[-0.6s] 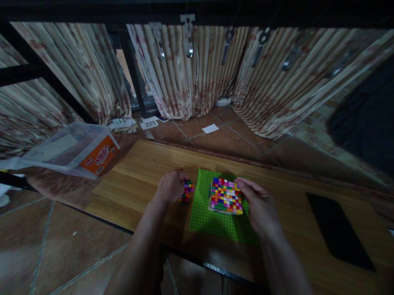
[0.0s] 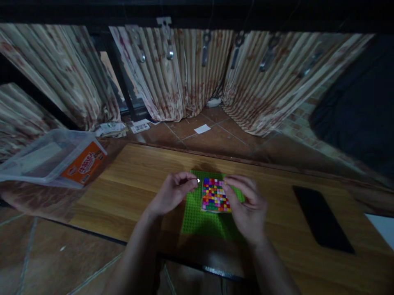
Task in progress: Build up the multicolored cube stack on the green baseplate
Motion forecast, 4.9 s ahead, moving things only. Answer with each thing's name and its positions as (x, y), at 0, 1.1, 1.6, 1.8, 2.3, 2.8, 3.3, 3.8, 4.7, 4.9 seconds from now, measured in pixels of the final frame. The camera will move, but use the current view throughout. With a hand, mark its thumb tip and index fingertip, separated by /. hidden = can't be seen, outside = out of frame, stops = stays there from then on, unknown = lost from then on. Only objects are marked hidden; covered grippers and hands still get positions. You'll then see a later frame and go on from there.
left hand: (199, 182)/(198, 185) (199, 177)/(200, 174) (206, 185)/(211, 179) (207, 185)/(211, 180) (205, 183)/(208, 177) (177, 188)/(184, 186) (181, 184)/(187, 187) unknown
right hand: (226, 187)/(224, 183) (223, 181)/(220, 179) (220, 181)/(217, 179) (219, 181)/(216, 179) (217, 181)/(216, 179) (232, 177)/(229, 175) (228, 179)/(226, 178) stops

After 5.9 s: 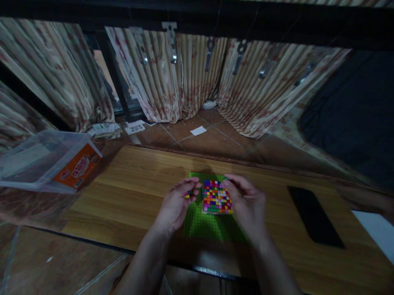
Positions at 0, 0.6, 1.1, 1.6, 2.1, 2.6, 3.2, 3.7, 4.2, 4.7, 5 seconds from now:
small green cube: (191, 193) hidden hidden hidden hidden (193, 189) (200, 197) (200, 196) (193, 195) hidden hidden
left hand: (197, 185)/(199, 180) (203, 185)/(204, 183) (204, 185)/(205, 184) (204, 186)/(205, 184) (205, 185)/(206, 183) (197, 180)/(199, 177) (191, 174)/(205, 178) (196, 178)/(205, 178) (199, 183)/(199, 181) (200, 183)/(201, 182) (201, 183)/(202, 183)
right hand: (227, 183)/(223, 178) (223, 187)/(220, 184) (223, 187)/(217, 185) (225, 184)/(223, 179) (217, 180)/(216, 181) (225, 178)/(220, 176) (205, 193)/(198, 187) (210, 189)/(204, 187) (230, 181)/(224, 180) (224, 183)/(217, 181) (226, 184)/(218, 182)

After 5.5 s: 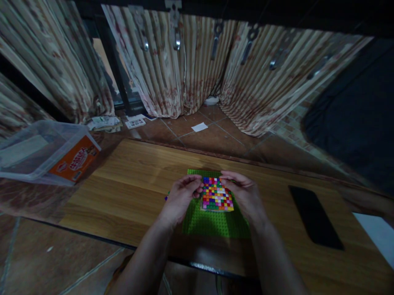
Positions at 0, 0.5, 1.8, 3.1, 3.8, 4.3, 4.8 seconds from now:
small yellow cube: hidden hidden (189, 188) (189, 189) (192, 189) (196, 187) (201, 189)
small magenta cube: hidden hidden (188, 185) (187, 185) (191, 185) (195, 182) (197, 184)
left hand: (203, 181)/(203, 179) (204, 181)/(203, 178) (188, 168)/(198, 171) (192, 172)/(197, 172) (196, 173)/(200, 172) (180, 164)/(202, 163) (184, 167)/(204, 164)
right hand: (222, 180)/(222, 173) (221, 181)/(219, 171) (225, 181)/(223, 178) (224, 181)/(221, 178) (222, 181)/(219, 178) (205, 189)/(202, 187) (205, 187)/(203, 186)

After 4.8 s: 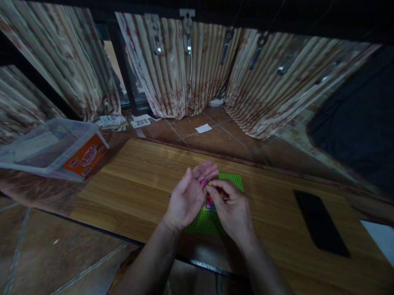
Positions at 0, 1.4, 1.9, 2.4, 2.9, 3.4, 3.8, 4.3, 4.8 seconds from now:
small magenta cube: (203, 183) (194, 188) (193, 188) (193, 188) (193, 187) (202, 184) (208, 188) hidden hidden
left hand: (190, 166)/(210, 164) (200, 175)/(203, 175) (202, 175)/(203, 175) (202, 176)/(204, 176) (200, 174)/(203, 174) (189, 164)/(210, 165) (193, 167)/(217, 167) (179, 166)/(178, 165) (178, 204)/(184, 188)
right hand: (210, 187)/(208, 185) (227, 185)/(225, 185) (230, 185)/(228, 179) (227, 179)/(225, 177) (225, 180)/(222, 179) (227, 182)/(222, 176) (214, 188)/(211, 186) (234, 185)/(231, 183) (231, 185)/(228, 180)

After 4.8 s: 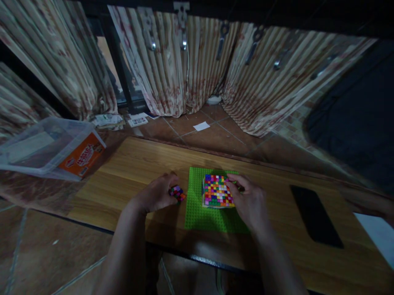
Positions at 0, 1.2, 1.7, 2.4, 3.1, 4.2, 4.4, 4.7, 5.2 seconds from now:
pile of small multicolored cubes: (177, 193) (177, 193) (177, 193) (170, 205) (165, 198) (161, 201) hidden hidden hidden
left hand: (177, 201)/(182, 186) (176, 201)/(183, 187) (176, 200)/(183, 194) (168, 201)/(178, 191) (167, 199)/(177, 190) (175, 203)/(178, 190) (174, 199)/(177, 187) (172, 195)/(178, 190) (168, 192)/(178, 186)
right hand: (229, 181)/(225, 177) (229, 179)/(228, 176) (223, 176)/(222, 176) (178, 211)/(182, 191) (179, 197)/(176, 186) (179, 196)/(172, 191) (178, 195)/(171, 191) (177, 192)/(172, 191) (171, 187)/(166, 185)

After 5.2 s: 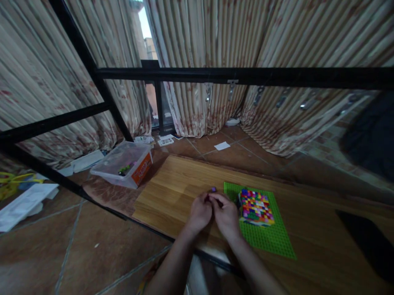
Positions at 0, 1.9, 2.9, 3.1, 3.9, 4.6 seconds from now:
pile of small multicolored cubes: hidden hidden (184, 195) (184, 196) (192, 198) (176, 197)
small light purple cube: (214, 189) (214, 189) (214, 189) (214, 189) (200, 191) hidden
left hand: (208, 203)/(217, 198) (190, 188)/(191, 186) (183, 188)/(183, 186) (184, 187)/(184, 186) (189, 189)/(190, 189) (171, 187)/(173, 188)
right hand: (212, 198)/(207, 196) (193, 184)/(190, 191) (212, 209)/(218, 197) (210, 205)/(212, 195) (200, 196)/(196, 191) (199, 194)/(195, 197)

